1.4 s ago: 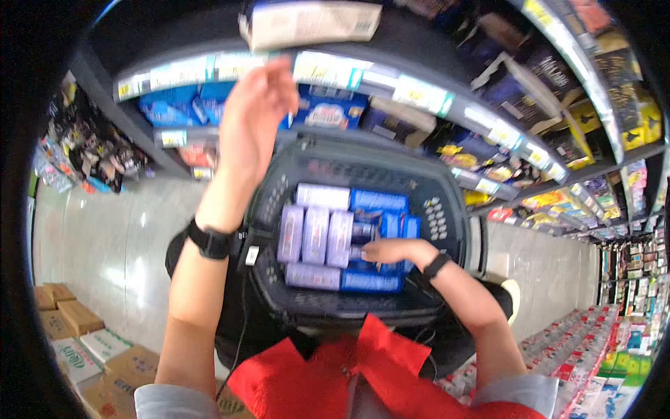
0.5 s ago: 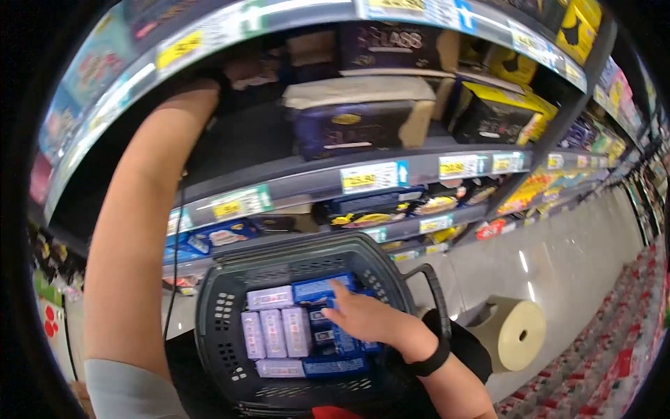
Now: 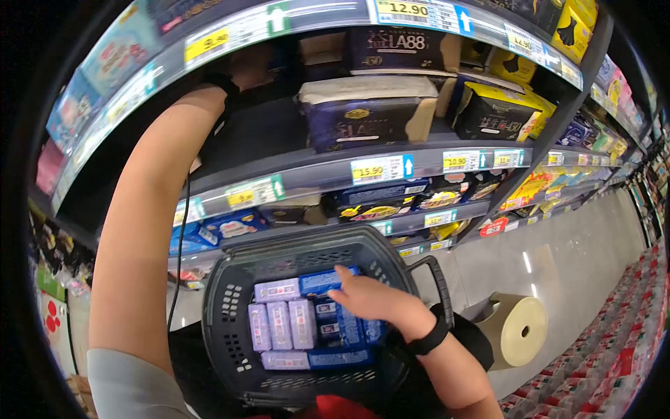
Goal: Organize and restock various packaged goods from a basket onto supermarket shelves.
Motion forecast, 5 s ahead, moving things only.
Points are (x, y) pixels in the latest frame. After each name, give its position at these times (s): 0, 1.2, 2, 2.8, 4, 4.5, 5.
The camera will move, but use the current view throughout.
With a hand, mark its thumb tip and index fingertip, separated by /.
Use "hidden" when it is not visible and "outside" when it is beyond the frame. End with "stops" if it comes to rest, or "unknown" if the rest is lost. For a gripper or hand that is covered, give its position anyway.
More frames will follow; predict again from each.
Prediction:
small blue sanitary pad pack: hidden (318, 333) (323, 316) hidden (320, 318) stops
left hand: (270, 62)/(271, 40) (309, 330)/(322, 327) (323, 346)/(335, 316) unknown
right hand: (330, 290)/(342, 268) (343, 273)/(354, 249) (330, 277)/(347, 252) (333, 297)/(354, 274) (335, 294)/(354, 271) (344, 292)/(355, 269) (341, 300)/(353, 271)

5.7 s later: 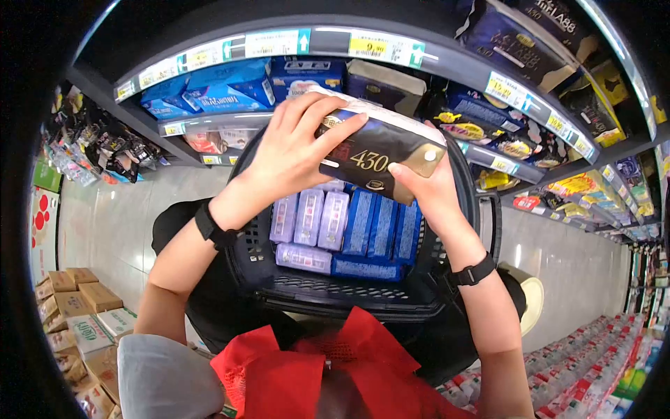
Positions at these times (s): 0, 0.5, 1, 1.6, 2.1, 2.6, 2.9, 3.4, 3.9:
dark purple and gold pad pack with white edge: (375, 149) (334, 156) (317, 169) (317, 166) (333, 165) stops
dark purple and gold pad pack with white edge: (515, 47) (515, 47) (515, 47) (515, 47) (506, 36) (306, 229) (281, 207) (275, 214) (274, 199)
left hand: (336, 163)/(359, 113) (306, 162)/(319, 135) (302, 170)/(314, 146) (311, 174)/(317, 154) (291, 139)/(289, 129) (264, 122)/(261, 111) (245, 129)/(242, 117) (257, 134)/(254, 124) (258, 142)/(263, 126)
right hand: (387, 164)/(422, 125) (373, 169)/(395, 130) (382, 186)/(395, 147) (509, 91)/(537, 50) (537, 59)/(541, 28) (293, 224)/(331, 182) (266, 214)/(284, 186) (272, 254)/(269, 199) (270, 232)/(273, 184)

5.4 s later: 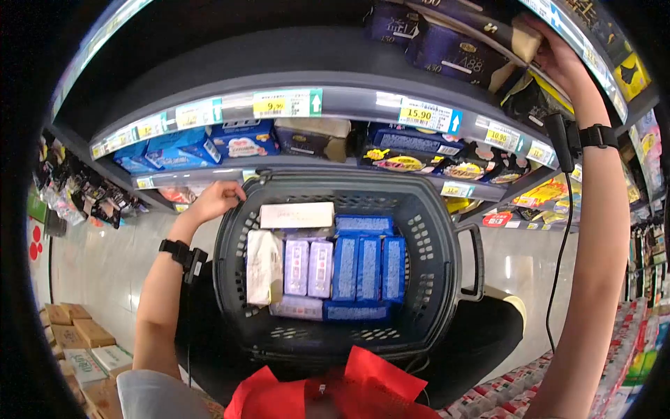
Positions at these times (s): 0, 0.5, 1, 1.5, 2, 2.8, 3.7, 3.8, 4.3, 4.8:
dark purple and gold pad pack with white edge: (482, 23) (421, 182) (292, 317) (289, 322) (298, 323) (295, 326) (299, 321) (299, 321) (341, 316) (341, 316)
left hand: (233, 202)/(240, 198) (240, 204)/(249, 178) (243, 215)/(251, 191) (267, 310)/(264, 306) (273, 334)/(266, 316) (266, 340)/(261, 310) (270, 305)/(273, 298) (271, 306)/(274, 299) (313, 230)/(325, 221) (482, 56)/(488, 28)
right hand: (531, 22)/(525, 18) (482, 189)/(482, 168) (320, 325)/(313, 295) (312, 325)/(284, 301) (293, 336)/(276, 314) (284, 336)/(275, 312) (314, 326)/(309, 305) (312, 329)/(305, 306) (361, 269)/(355, 259) (419, 241)/(430, 243)

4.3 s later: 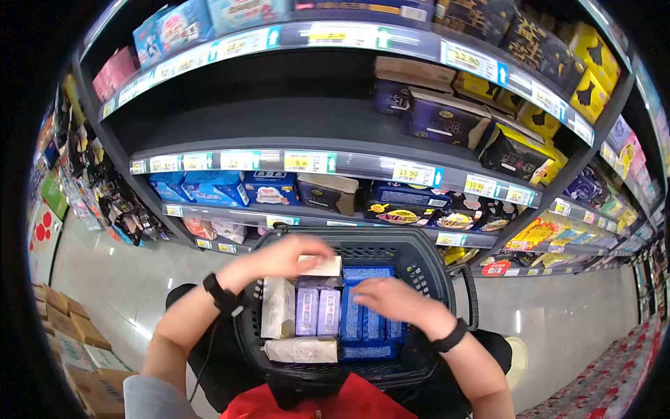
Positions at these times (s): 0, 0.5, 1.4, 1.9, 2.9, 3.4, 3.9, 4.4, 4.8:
dark purple and gold pad pack with white edge: (448, 119) (443, 119) (423, 240) (415, 257) (413, 274) (401, 264) (413, 265) stops
left hand: (320, 262)/(331, 256) (456, 120)/(461, 94) (416, 249)/(445, 221) (418, 272)/(428, 243) (416, 277)/(435, 273) (406, 272)/(425, 259) (412, 277)/(428, 260) (411, 79)/(417, 66) (401, 59)/(399, 45)
right hand: (357, 298)/(353, 291) (407, 277)/(418, 280) (494, 223)/(485, 214) (448, 257)/(447, 242) (447, 259)/(448, 251) (453, 261)/(452, 248) (453, 261)/(451, 246) (447, 270)/(448, 259) (432, 279)/(433, 271)

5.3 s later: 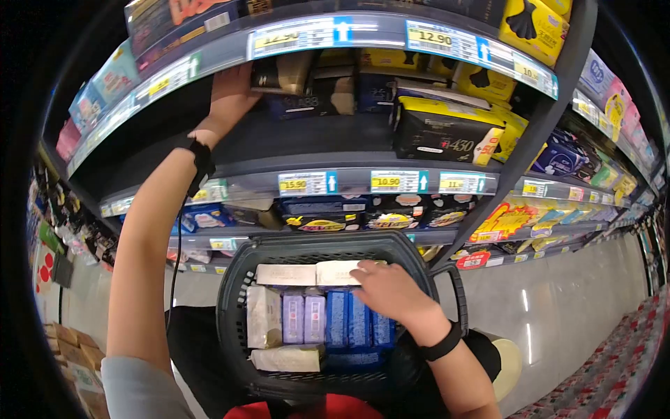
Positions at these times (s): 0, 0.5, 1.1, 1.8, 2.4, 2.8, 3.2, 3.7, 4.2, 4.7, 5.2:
dark purple and gold pad pack with white edge: (281, 73) (326, 277) (387, 317) (395, 323) (392, 324) (361, 325) stops
dark purple and gold pad pack with white edge: (314, 97) (314, 97) (314, 97) (314, 97) (314, 97) (314, 97) (301, 106) (264, 246) (330, 344) (345, 362) (347, 361)
left hand: (258, 87)/(253, 60) (297, 264)/(325, 259) (388, 298)/(396, 297) (394, 317)/(397, 313) (340, 308)/(341, 304) (292, 284)/(287, 275) (273, 273)/(270, 263) (310, 358)/(325, 354) (295, 370)/(311, 370) (290, 367)/(298, 366) (279, 364)/(280, 358)
right hand: (360, 293)/(358, 276) (337, 278)/(334, 245) (376, 324)/(386, 292) (376, 318)/(383, 316) (363, 314)/(387, 312) (297, 219)/(309, 202) (304, 120)/(317, 97) (227, 234)/(260, 196) (353, 356)/(352, 333) (356, 371)/(345, 349) (350, 367)/(351, 353)

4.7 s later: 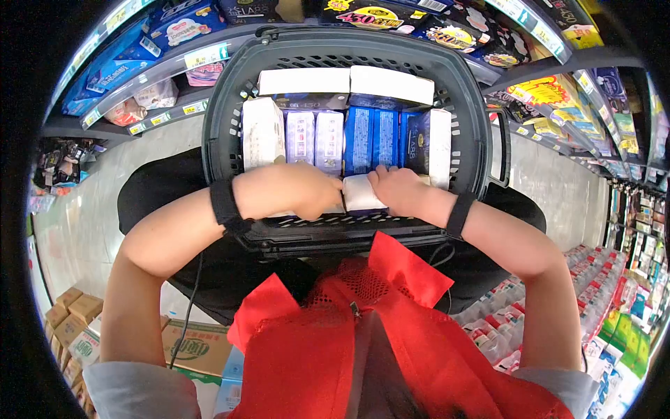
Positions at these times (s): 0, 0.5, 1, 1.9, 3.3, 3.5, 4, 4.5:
dark purple and gold pad pack with white edge: (431, 145) (431, 145) (432, 141) (417, 146) stops
dark purple and gold pad pack with white edge: hidden hidden hidden hidden (341, 117) (323, 133) (290, 138) (294, 147)
left hand: (318, 207)/(326, 205) (301, 205)/(298, 197) (278, 119)/(271, 119) unknown
right hand: (392, 207)/(379, 178) (379, 202)/(377, 185) (408, 165)/(423, 151) (413, 151)/(419, 138) (439, 108)/(447, 57) (442, 104)/(450, 60) (442, 103)/(446, 60) (435, 109)/(440, 70)

